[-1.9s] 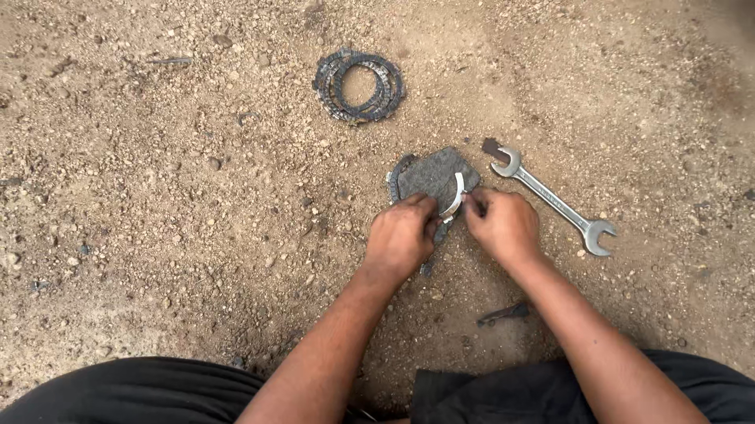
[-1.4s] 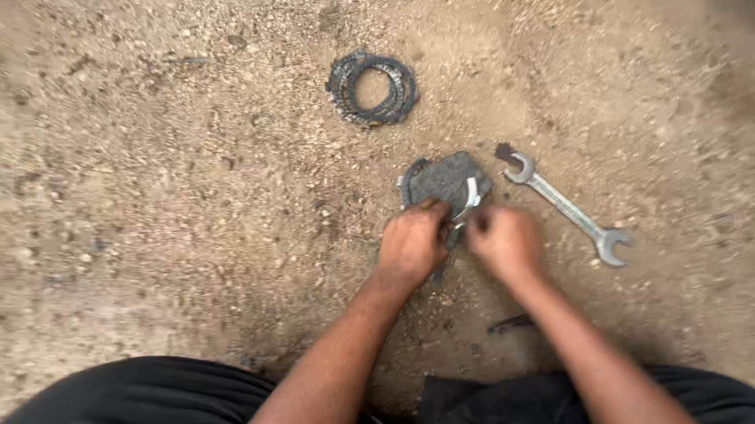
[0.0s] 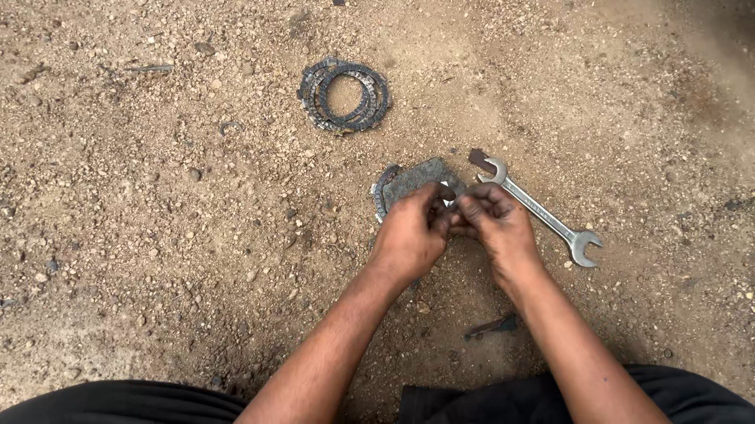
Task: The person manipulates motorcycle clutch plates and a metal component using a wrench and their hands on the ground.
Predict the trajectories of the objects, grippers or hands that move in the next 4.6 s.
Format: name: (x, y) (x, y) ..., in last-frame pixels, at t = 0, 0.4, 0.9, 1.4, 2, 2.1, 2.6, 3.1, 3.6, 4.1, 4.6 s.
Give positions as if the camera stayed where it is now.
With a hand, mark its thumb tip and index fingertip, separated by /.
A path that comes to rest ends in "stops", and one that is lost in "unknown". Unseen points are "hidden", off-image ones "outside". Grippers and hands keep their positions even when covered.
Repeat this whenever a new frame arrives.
single clutch plate with a shiny scraped section: (410, 198) (429, 195) (422, 197) (417, 187) (460, 199) (449, 202) (437, 224) stops
flat grey stone: (419, 188) (434, 207) (434, 208) (430, 209) (424, 215) stops
small flat metal scraper blade: (451, 203) (406, 162) (397, 161) (387, 157) (380, 155) (380, 152) (381, 163) (388, 169) (394, 175) (383, 177) (374, 179)
left hand: (450, 216)/(447, 198) (403, 176)/(410, 175) (392, 177)/(394, 171) (380, 171)/(382, 168) (373, 167)/(374, 160) (374, 165)/(374, 159) (379, 173)/(379, 174) (395, 194)/(393, 198) (386, 190)/(385, 181) (390, 213)/(395, 213) (379, 196)/(363, 185)
right hand: (464, 199)/(464, 195) (449, 240)/(452, 217) (446, 236)/(449, 218) (459, 220)/(439, 195) (418, 214)/(434, 205) (416, 217)/(426, 210) (440, 200)/(445, 183) (444, 197)/(457, 186) (444, 196)/(448, 185) (445, 195)/(455, 185) (446, 194)/(454, 180)

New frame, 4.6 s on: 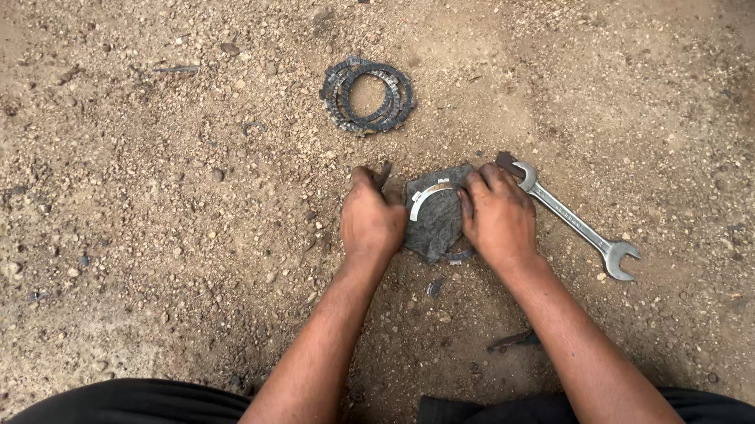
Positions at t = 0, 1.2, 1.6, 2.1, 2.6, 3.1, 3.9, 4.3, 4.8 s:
small flat metal scraper blade: (383, 175) (394, 201) stops
left hand: (389, 194)/(372, 182) (416, 207)/(388, 207) (417, 206)/(389, 209) (415, 206)/(390, 208) (414, 205)/(388, 203) (413, 205)/(391, 209) (407, 206)/(390, 216) (411, 203)/(390, 209) (413, 206)/(388, 206)
right hand: (460, 192)/(469, 177) (441, 214)/(431, 192) (442, 212)/(432, 191) (445, 210)/(437, 187) (441, 218)/(436, 189) (437, 211)/(435, 186) (426, 197)/(424, 193) (430, 201)/(425, 185) (437, 204)/(433, 188)

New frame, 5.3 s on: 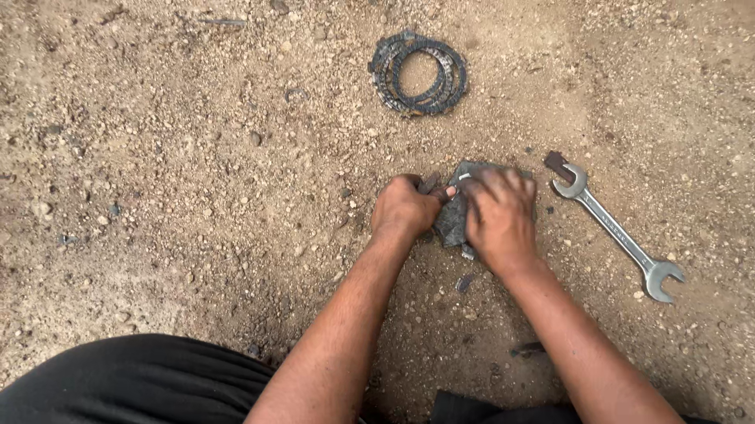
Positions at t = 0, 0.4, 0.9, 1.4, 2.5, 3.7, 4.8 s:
single clutch plate with a shiny scraped section: (477, 216) (476, 214) (473, 214) (474, 211) (459, 242) (471, 227) (437, 216)
small flat metal scraper blade: (428, 184) (425, 182) (425, 183) (424, 179) (456, 172) (493, 165) (476, 191)
left hand: (454, 193)/(423, 188) (446, 194)/(423, 193) (446, 195)/(424, 197) (447, 189)/(424, 191) (437, 164)/(442, 144) (460, 186)/(439, 181) (467, 177)/(440, 166)
right hand: (472, 194)/(468, 181) (474, 188)/(469, 175) (474, 196)/(467, 180) (470, 187)/(465, 178) (474, 185)/(466, 175) (499, 179)/(505, 179) (483, 206)/(488, 198)

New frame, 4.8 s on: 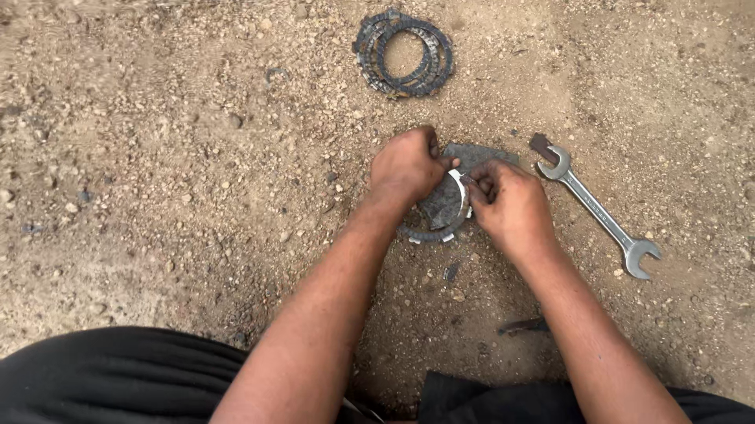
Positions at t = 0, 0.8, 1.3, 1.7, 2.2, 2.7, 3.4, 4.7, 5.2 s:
single clutch plate with a shiny scraped section: (429, 203) (482, 175) (482, 185) (482, 178) stops
flat grey stone: (455, 185) (489, 177) (497, 176) stops
small flat metal scraper blade: (467, 179) (535, 168) (523, 170) (532, 176) (525, 168) hidden hidden hidden hidden
left hand: (459, 164)/(432, 153) (474, 173)/(446, 130) (518, 223)/(522, 156) (518, 226)/(522, 151) (520, 224)/(524, 151) (514, 217)/(523, 150) (522, 221)/(516, 146) (511, 218)/(519, 147) (511, 208)/(514, 144)
right hand: (474, 194)/(479, 185) (535, 175)/(540, 169) (524, 177)/(528, 165) (535, 186)/(538, 176) (528, 174)/(533, 161) (528, 176)/(535, 163) (550, 170)/(552, 159) (531, 174)/(533, 171) (528, 179)/(533, 170)

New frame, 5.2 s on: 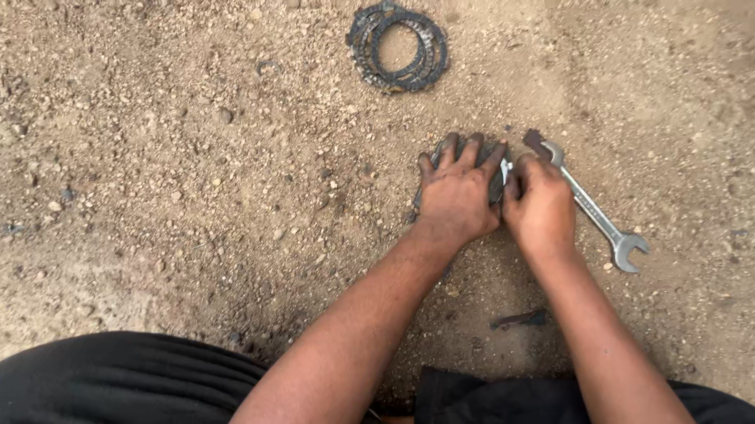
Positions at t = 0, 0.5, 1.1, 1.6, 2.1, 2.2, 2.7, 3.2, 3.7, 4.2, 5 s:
left hand: (499, 206)/(501, 141) (496, 217)/(497, 142) (503, 216)/(504, 145) (501, 214)/(503, 145) (506, 216)/(504, 143) (506, 215)/(503, 141) (499, 214)/(503, 144) (499, 207)/(509, 142) (497, 216)/(506, 144) (509, 199)/(508, 145) (496, 182)/(489, 146)
right hand: (514, 176)/(518, 167) (516, 181)/(521, 172) (517, 174)/(520, 170) (513, 173)/(511, 168) (517, 169)/(518, 162) (518, 166)/(518, 161) (519, 170)/(518, 168) (518, 169)/(518, 168) (517, 162)/(520, 160) (515, 174)/(512, 167) (491, 133)/(494, 123)

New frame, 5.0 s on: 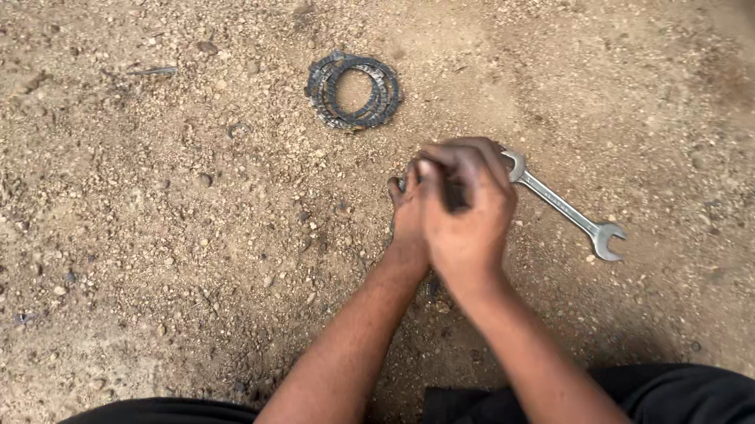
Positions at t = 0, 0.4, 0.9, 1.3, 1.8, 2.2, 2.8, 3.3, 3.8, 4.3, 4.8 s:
small flat metal scraper blade: hidden hidden (499, 156) (469, 175) hidden hidden hidden hidden (480, 174) hidden hidden
left hand: (463, 197)/(452, 164) (472, 219)/(453, 157) (476, 227)/(456, 159) (466, 227)/(458, 159) (464, 220)/(450, 151) (464, 224)/(452, 152) (460, 228)/(447, 152) (469, 226)/(447, 152) (473, 226)/(445, 154) (463, 226)/(445, 151) (464, 221)/(445, 152)
right hand: (426, 161)/(425, 153) (368, 119)/(368, 112) (508, 162)/(510, 155) (475, 186)/(477, 172) (481, 187)/(477, 171) (478, 183)/(475, 169) (476, 182)/(474, 168) (472, 168)/(476, 158) (484, 182)/(483, 174) (476, 184)/(471, 178) (481, 184)/(477, 172)

